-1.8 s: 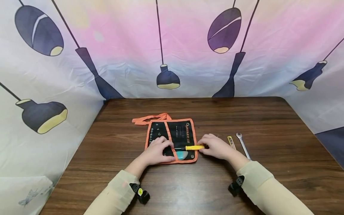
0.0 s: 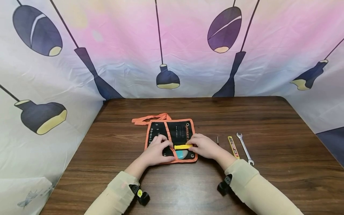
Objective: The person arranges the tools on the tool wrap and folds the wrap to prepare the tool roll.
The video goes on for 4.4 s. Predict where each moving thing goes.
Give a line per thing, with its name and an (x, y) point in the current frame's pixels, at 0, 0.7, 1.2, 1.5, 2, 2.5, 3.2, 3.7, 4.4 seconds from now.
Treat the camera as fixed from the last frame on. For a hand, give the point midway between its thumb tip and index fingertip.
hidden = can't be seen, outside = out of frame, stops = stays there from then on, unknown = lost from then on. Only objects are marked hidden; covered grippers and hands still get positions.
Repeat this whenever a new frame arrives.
right hand: (183, 148) (183, 147) (182, 147) (180, 147) (179, 147) (184, 147) (181, 148) (177, 148) (176, 149)

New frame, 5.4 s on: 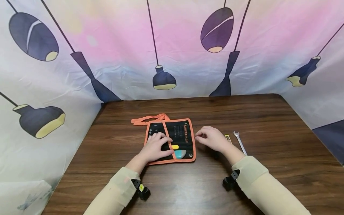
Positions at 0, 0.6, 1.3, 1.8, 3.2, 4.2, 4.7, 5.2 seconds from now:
right hand: (192, 138) (211, 136) (227, 138) (233, 142) (236, 146) (238, 149) stops

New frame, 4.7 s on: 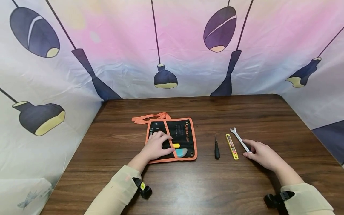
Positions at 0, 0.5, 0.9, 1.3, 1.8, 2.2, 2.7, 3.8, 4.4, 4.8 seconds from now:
silver open-end wrench: (242, 142) (242, 142) (243, 141) (243, 140) (243, 138) (243, 138) (243, 133) (218, 135) (204, 138) (198, 140)
right hand: (240, 148) (240, 147) (240, 146) (242, 144) (242, 141) (242, 139) (243, 135) (218, 136) (202, 138) (197, 140)

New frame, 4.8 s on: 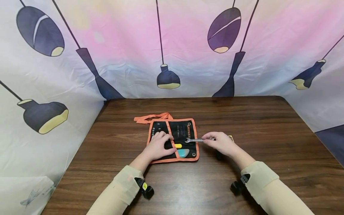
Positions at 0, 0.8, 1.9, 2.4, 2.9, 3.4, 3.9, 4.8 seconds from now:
silver open-end wrench: (200, 140) (195, 139) (187, 140) (186, 139) (187, 140) (187, 140) (186, 140) (182, 140)
right hand: (199, 141) (192, 140) (183, 140) (189, 140) (196, 142) (197, 142) (194, 141) (189, 142)

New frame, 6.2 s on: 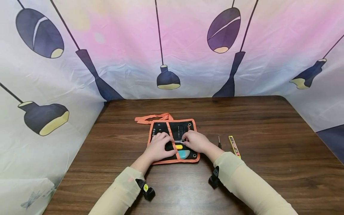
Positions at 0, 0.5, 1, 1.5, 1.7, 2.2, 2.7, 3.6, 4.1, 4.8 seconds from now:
left hand: (171, 148) (171, 147) (171, 147) (171, 142) stops
right hand: (179, 142) (176, 142) (175, 142) (181, 139) (190, 137) (216, 134) (230, 139) (230, 149) (235, 148) (236, 147)

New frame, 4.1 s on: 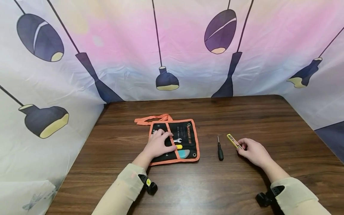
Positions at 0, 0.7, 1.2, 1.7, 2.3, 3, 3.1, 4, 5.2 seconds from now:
yellow utility knife: (235, 143) (235, 142) (232, 139) (217, 133) (205, 133) (190, 135) (189, 135) (181, 136) (179, 134)
right hand: (234, 147) (236, 147) (234, 143) (219, 137) (204, 135) (191, 136) (190, 136) (181, 137) (180, 136)

